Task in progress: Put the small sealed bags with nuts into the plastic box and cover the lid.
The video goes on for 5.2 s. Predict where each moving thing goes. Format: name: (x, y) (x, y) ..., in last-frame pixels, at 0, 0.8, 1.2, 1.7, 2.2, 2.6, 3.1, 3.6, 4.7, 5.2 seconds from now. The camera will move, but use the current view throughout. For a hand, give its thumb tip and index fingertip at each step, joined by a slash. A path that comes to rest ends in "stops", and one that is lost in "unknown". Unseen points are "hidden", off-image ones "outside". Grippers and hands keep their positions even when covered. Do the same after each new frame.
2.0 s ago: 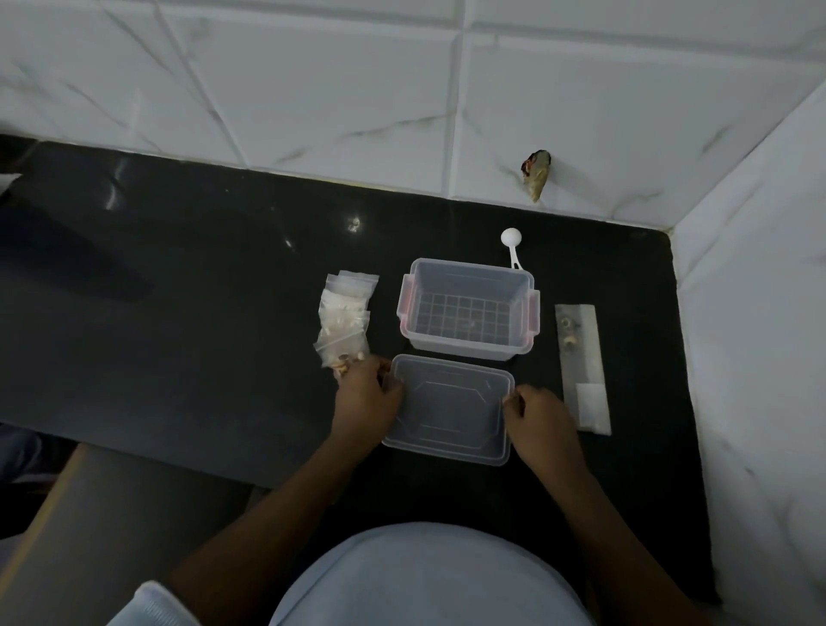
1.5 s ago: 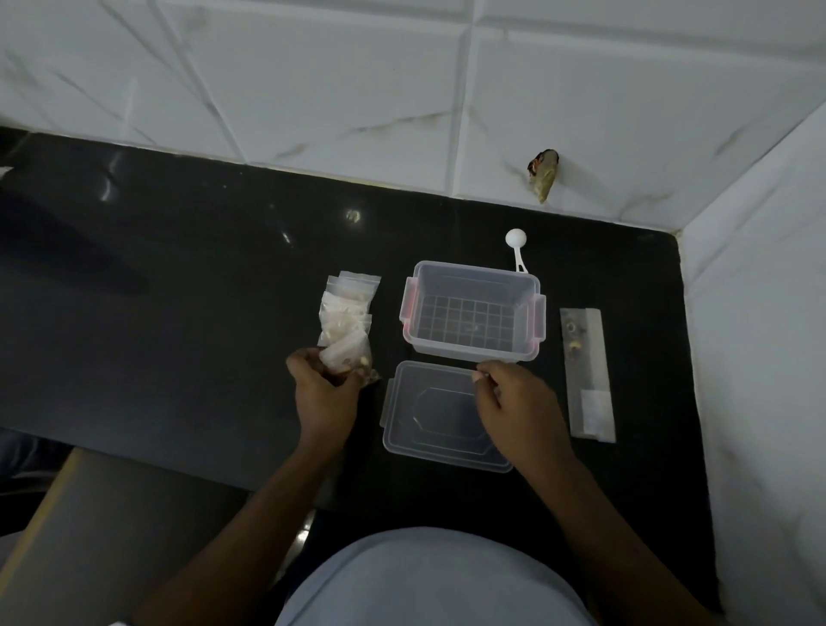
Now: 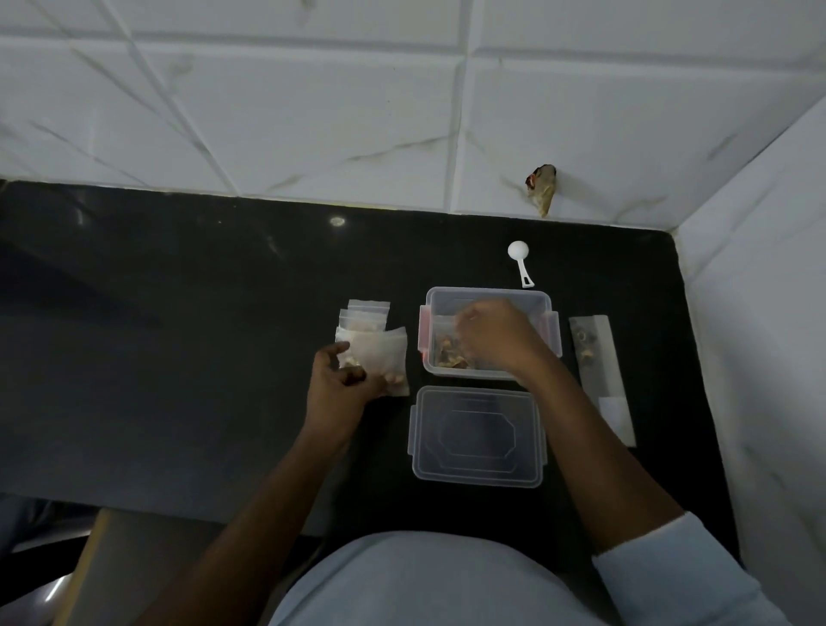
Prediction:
small sealed bag of nuts: (382, 361) (488, 341) (481, 342) (477, 349) (477, 349) (477, 349) hidden hidden hidden hidden
small sealed bag of nuts: (348, 339) (348, 339) (358, 350) (455, 316) (503, 340) (502, 341) hidden hidden hidden hidden
small sealed bag of nuts: (361, 321) (361, 321) (361, 321) (361, 321) (361, 321) (361, 339) (392, 319) (469, 332) (471, 356) hidden
small sealed bag of nuts: (369, 310) (369, 310) (369, 310) (369, 310) (369, 310) (369, 310) (369, 310) (367, 324) (456, 306) (457, 342)
left hand: (390, 378)/(348, 343) (357, 357)/(333, 337) (357, 367)/(329, 336) (420, 315)/(403, 292) (353, 340)/(341, 320) (359, 353)/(337, 330) (386, 337)/(369, 300) (367, 326)/(357, 306) (449, 322)/(427, 285) (398, 323)/(392, 308)
right hand: (457, 324)/(454, 326) (511, 338)/(513, 330) (490, 333)/(483, 339) (461, 326)/(463, 321) (521, 333)/(526, 318) (508, 342)/(507, 341) (455, 320)/(451, 316) (478, 336)/(479, 336) (466, 311)/(471, 296) (486, 347)/(478, 338)

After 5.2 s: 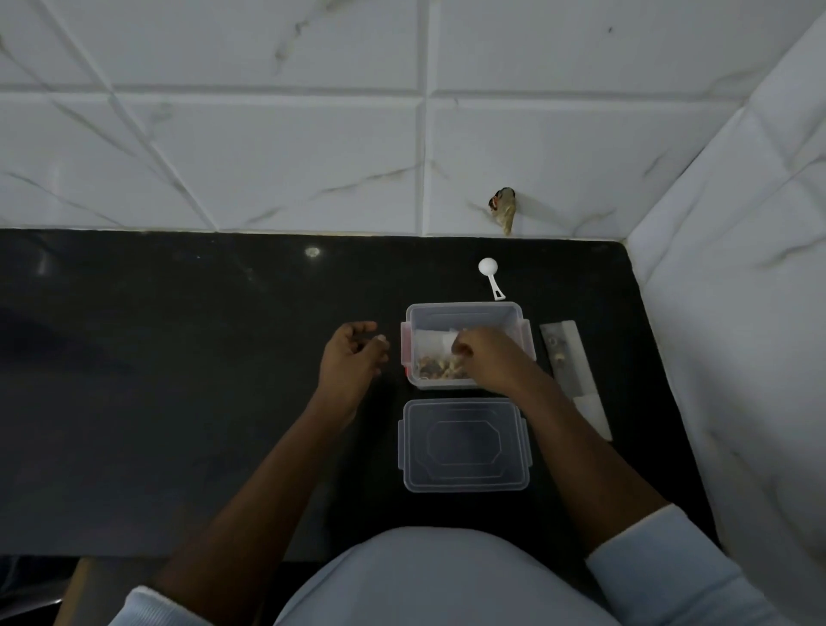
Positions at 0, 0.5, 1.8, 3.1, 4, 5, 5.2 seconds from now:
clear plastic lid: (465, 444) (465, 444) (468, 341) stops
left hand: (380, 339)/(374, 325) (409, 412)/(399, 412) (406, 338)/(402, 314) (454, 327)/(433, 286) (507, 334)/(492, 288) (378, 306)/(397, 328) (370, 285)/(397, 323)
right hand: (465, 356)/(457, 350) (539, 398)/(535, 400) (519, 331)/(527, 318) (487, 292)/(490, 278) (530, 288)/(522, 318) (436, 348)/(442, 304) (435, 350)/(443, 305)

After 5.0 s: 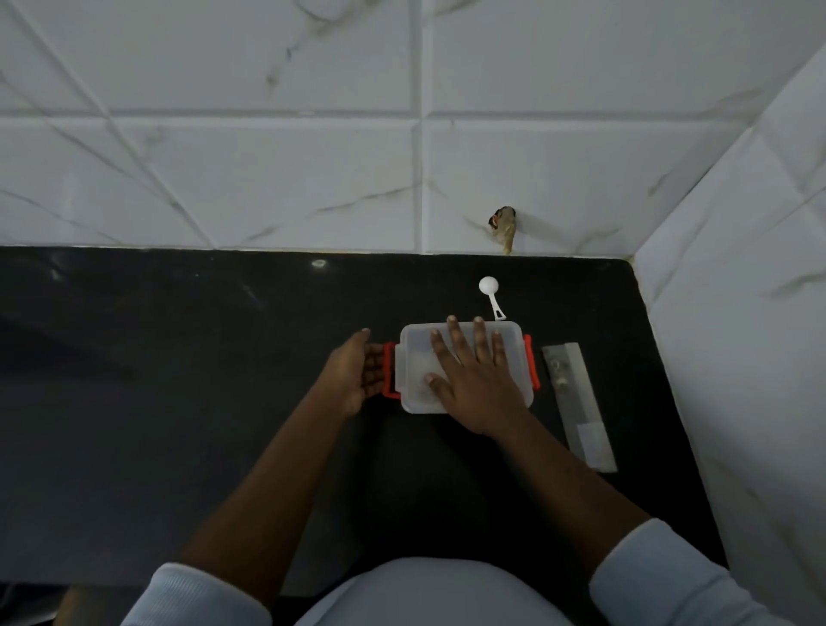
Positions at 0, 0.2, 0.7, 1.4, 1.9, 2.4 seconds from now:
clear plastic box with red latches: (461, 370) (461, 370) (461, 370) (443, 348) (415, 292) (416, 295)
clear plastic lid: (461, 367) (463, 366) (465, 367) (443, 339) (415, 279) (416, 282)
left hand: (372, 331)/(391, 352) (362, 310)/(391, 348) (391, 325)/(395, 348) (400, 333)/(370, 307) (377, 273)/(357, 252) (382, 275)/(342, 252)
right hand: (431, 374)/(438, 328) (430, 375)/(439, 328) (442, 361)/(444, 334) (498, 334)/(513, 307) (463, 273)/(478, 255) (461, 270)/(484, 257)

